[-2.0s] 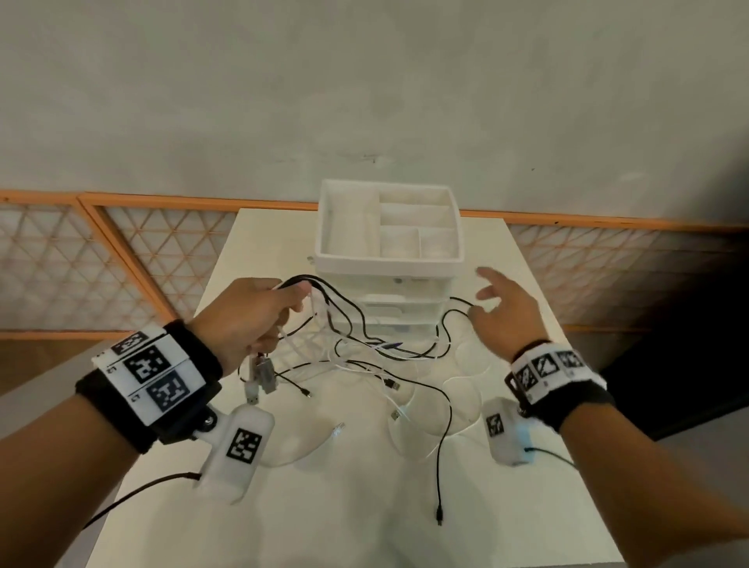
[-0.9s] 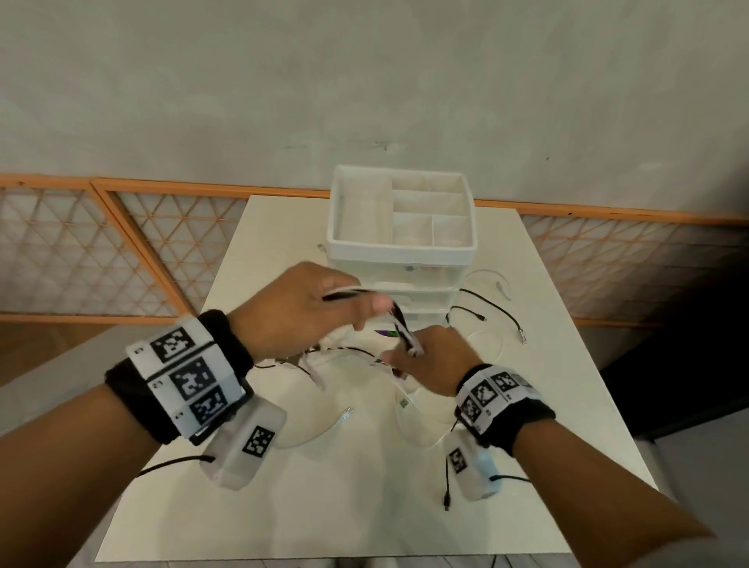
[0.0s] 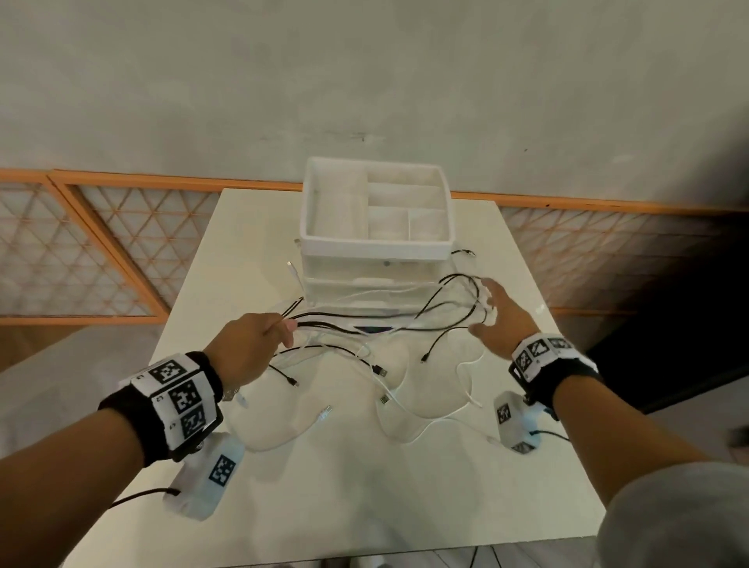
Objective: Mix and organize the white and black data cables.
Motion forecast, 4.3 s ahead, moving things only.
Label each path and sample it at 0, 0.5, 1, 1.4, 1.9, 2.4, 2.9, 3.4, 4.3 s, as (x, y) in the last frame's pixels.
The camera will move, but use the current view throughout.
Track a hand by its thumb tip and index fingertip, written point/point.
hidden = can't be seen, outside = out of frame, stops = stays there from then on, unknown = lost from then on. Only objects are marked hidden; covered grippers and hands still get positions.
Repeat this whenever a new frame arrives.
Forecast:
bundle of black and white cables: (386, 321) (378, 321) (366, 289) (372, 329) (369, 339) (363, 334) (361, 324) (370, 337) (370, 360)
left hand: (290, 319)/(285, 348) (318, 296)/(291, 319) (337, 280)/(333, 304) (304, 305)/(287, 334) (290, 323)/(276, 352) (280, 329)/(264, 358) (289, 304)/(278, 330) (305, 303)/(305, 344) (289, 379)/(271, 398)
right hand: (471, 327)/(480, 287) (409, 419)/(409, 404) (383, 326)/(378, 329) (494, 199)/(496, 211) (496, 224)/(479, 260) (512, 162)/(503, 172) (459, 345)/(448, 307) (437, 347)/(438, 352) (310, 444)/(291, 415)

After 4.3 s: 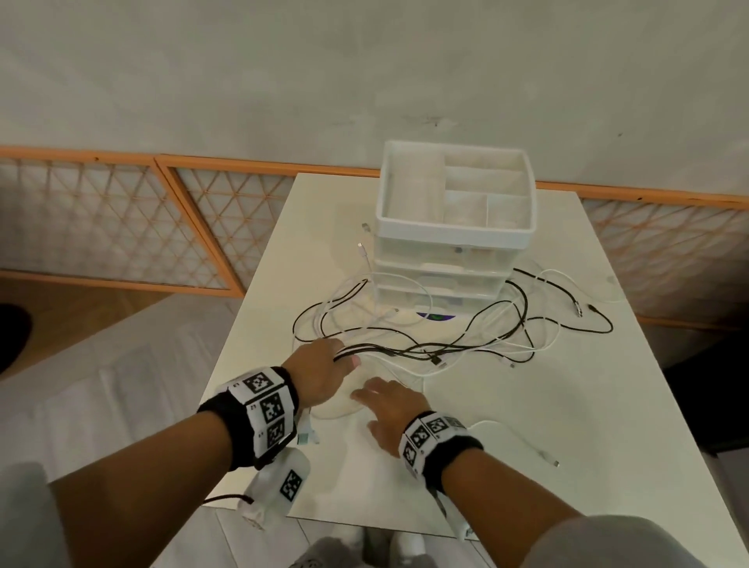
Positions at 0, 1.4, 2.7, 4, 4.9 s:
bundle of black and white cables: (439, 345) (413, 297) (463, 228) (473, 233) (472, 333)
left hand: (358, 354)/(342, 370) (421, 303)/(425, 311) (351, 237)/(329, 269) (342, 233)/(348, 275) (388, 344)/(392, 361)
right hand: (371, 420)/(354, 390) (382, 320)/(387, 283) (575, 254)/(573, 257) (613, 186)/(615, 181) (538, 315)/(543, 306)

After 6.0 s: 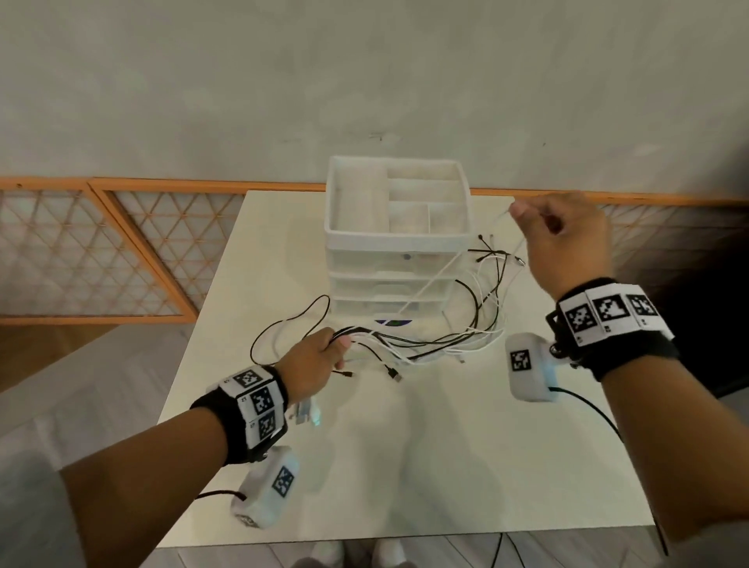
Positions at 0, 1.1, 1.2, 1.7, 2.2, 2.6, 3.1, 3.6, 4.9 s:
bundle of black and white cables: (415, 343) (410, 330) (411, 328) (396, 326) (397, 338) (410, 341) (386, 326) (397, 320) (400, 331)
flat white cable: (379, 409) (379, 409) (379, 409) (379, 409) (379, 409) (379, 409) (421, 311) (493, 219) (480, 186)
left hand: (348, 334)/(340, 356) (341, 314)/(336, 337) (344, 312)/(339, 337) (379, 304)/(367, 342) (326, 356)/(308, 383) (342, 337)/(313, 357) (340, 313)/(332, 341) (338, 303)/(314, 324) (314, 320)/(299, 346)
right hand: (517, 205)/(514, 208) (502, 198)/(499, 191) (495, 215)/(496, 201) (386, 339)/(388, 295) (457, 329)/(452, 307) (406, 465)/(391, 443) (412, 278)/(414, 274) (533, 193)/(536, 202) (541, 118)/(540, 119)

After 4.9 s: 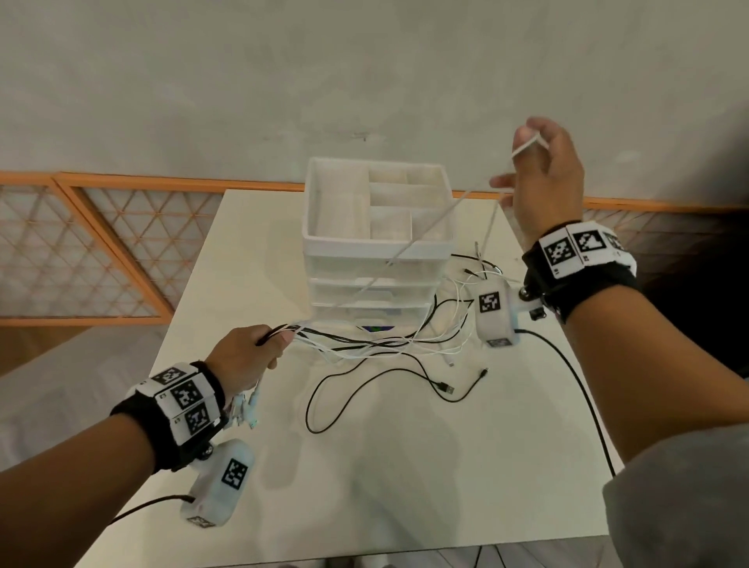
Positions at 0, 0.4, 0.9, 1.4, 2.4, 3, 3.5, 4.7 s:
bundle of black and white cables: (380, 341) (374, 339) (371, 328) (377, 340) (375, 331) (375, 321) (386, 339) (382, 362)
black USB cable: (369, 384) (369, 384) (369, 384) (369, 384) (400, 295) (381, 295) (415, 285) hidden
flat white cable: (456, 205) (468, 222) hidden hidden hidden hidden hidden hidden
left hand: (290, 330)/(274, 358) (292, 331)/(285, 353) (360, 324)/(350, 345) (307, 342)/(290, 359) (305, 317)/(287, 340) (324, 298)/(318, 318) (310, 324)/(277, 343) (346, 368)/(340, 381)
right hand: (524, 127)/(524, 126) (477, 223)/(495, 194) (357, 359)/(355, 315) (342, 387)/(348, 366) (443, 275)/(443, 278) (415, 288)/(417, 290) (493, 222)/(494, 256) (390, 378)/(399, 373)

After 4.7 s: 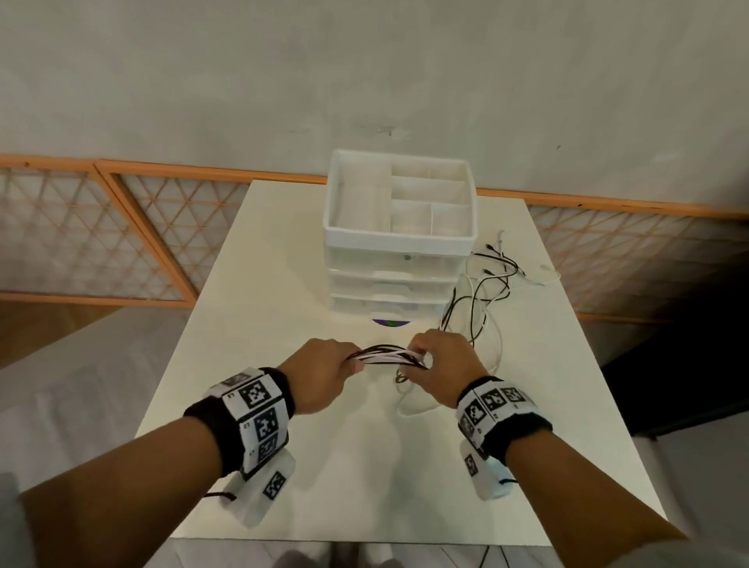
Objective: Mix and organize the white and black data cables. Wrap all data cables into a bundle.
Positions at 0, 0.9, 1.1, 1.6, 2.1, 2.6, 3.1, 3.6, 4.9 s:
bundle of black and white cables: (396, 355) (431, 343) (427, 379) (344, 378) (322, 351) (360, 357) (366, 368) (369, 372) (360, 367)
left hand: (360, 358)/(353, 370) (357, 359)/(355, 369) (352, 371)/(352, 385) (321, 381)/(337, 385) (264, 285)/(310, 321) (369, 349)/(363, 357) (327, 293)/(356, 362) (355, 308)/(366, 368) (354, 298)/(352, 293)
right hand: (403, 371)/(412, 367) (496, 328)/(495, 311) (452, 405)/(446, 351) (337, 394)/(325, 373) (312, 360)/(302, 334) (337, 373)/(345, 367) (351, 366)/(340, 332) (345, 371)/(328, 333) (335, 367)/(333, 383)

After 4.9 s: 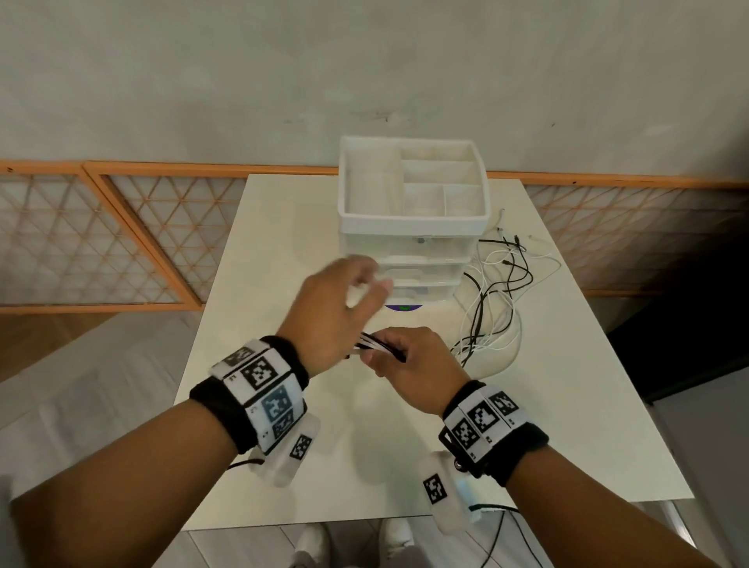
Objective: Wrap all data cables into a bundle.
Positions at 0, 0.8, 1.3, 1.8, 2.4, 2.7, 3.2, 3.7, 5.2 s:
bundle of black and white cables: (392, 348) (408, 278) (403, 291) (400, 254) (375, 277) (395, 295) (387, 278) (392, 276) (381, 266)
left hand: (386, 280)/(380, 276) (348, 195)/(328, 238) (410, 247)/(390, 273) (314, 118)/(311, 174) (295, 165)/(306, 203) (384, 236)/(368, 267) (339, 183)/(299, 223) (330, 196)/(314, 233) (291, 162)/(298, 193)
right hand: (366, 350)/(368, 365) (474, 342)/(474, 342) (393, 271)/(393, 253) (454, 367)/(469, 376) (471, 362)/(467, 332) (388, 265)/(383, 240) (427, 339)/(446, 361) (494, 267)/(505, 291) (526, 263)/(545, 227)

